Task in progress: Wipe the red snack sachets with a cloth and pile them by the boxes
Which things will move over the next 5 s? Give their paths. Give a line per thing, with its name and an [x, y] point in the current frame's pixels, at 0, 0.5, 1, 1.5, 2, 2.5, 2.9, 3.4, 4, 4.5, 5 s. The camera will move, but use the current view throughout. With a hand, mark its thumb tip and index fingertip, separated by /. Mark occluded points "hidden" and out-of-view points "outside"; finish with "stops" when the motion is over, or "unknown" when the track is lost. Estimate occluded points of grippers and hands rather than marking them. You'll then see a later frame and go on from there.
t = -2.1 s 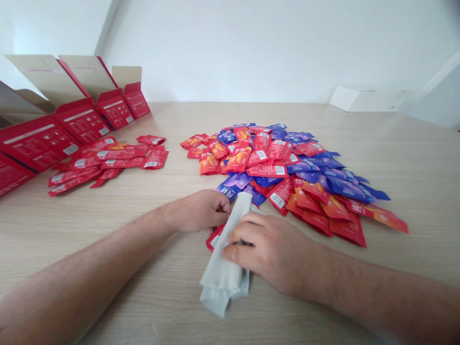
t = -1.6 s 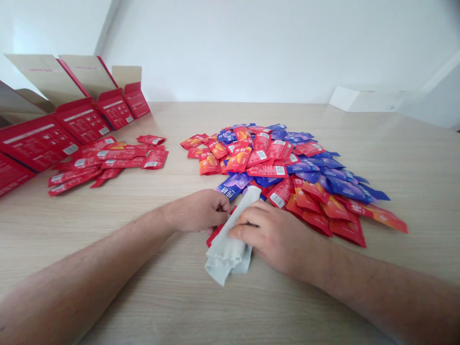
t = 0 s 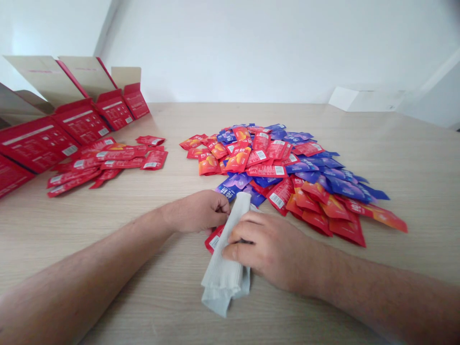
white cloth: [227, 257] [230, 242] [228, 254] [228, 251] [229, 243] [227, 257] [227, 257] [229, 244] [228, 253] [230, 244] [227, 256]
right hand: [236, 256]/[227, 251] [238, 248]/[229, 244] [236, 254]/[226, 250] [236, 252]/[227, 249] [238, 246]/[228, 243] [235, 256]/[225, 252] [235, 257]/[226, 252] [237, 249]/[228, 246] [237, 254]/[227, 250] [238, 247]/[228, 245] [236, 255]/[227, 252]

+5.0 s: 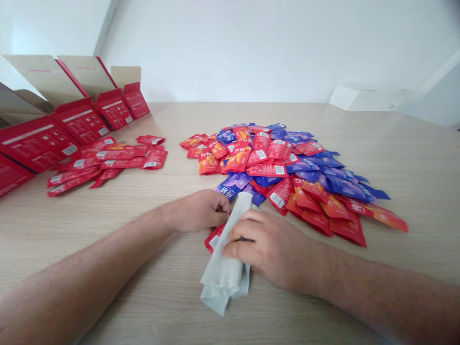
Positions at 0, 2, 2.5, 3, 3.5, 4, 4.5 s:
white cloth: [227, 256] [247, 231] [256, 238] [274, 260] [237, 225] [233, 232] [233, 238]
red snack sachet: [216, 237] [127, 155] stops
red snack sachet: [193, 141] [201, 134] [186, 125] [236, 201] [214, 228] [222, 221] [222, 225]
left hand: [227, 223]/[226, 226] [200, 138]/[192, 129] [183, 123]/[180, 126] [236, 195]/[225, 200] [234, 216]/[229, 222] stops
right hand: [236, 254]/[227, 251] [259, 229]/[245, 220] [269, 232]/[252, 225] [297, 247]/[277, 235] [250, 223]/[236, 216] [241, 236]/[230, 232] [242, 239]/[230, 234]

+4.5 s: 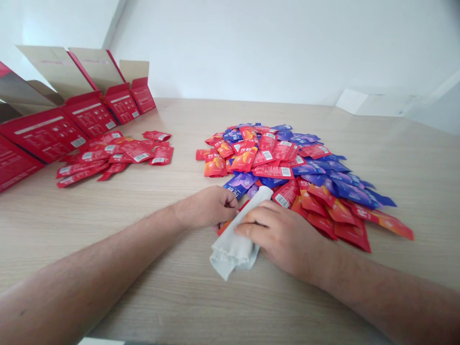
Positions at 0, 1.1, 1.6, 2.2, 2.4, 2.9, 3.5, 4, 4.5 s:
white cloth: [239, 237] [242, 233] [238, 243] [241, 232] [235, 250] [241, 231] [235, 251] [241, 231] [236, 245]

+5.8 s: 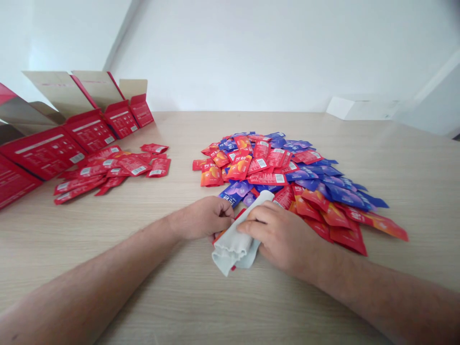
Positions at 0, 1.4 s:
white cloth: [239, 237] [235, 245]

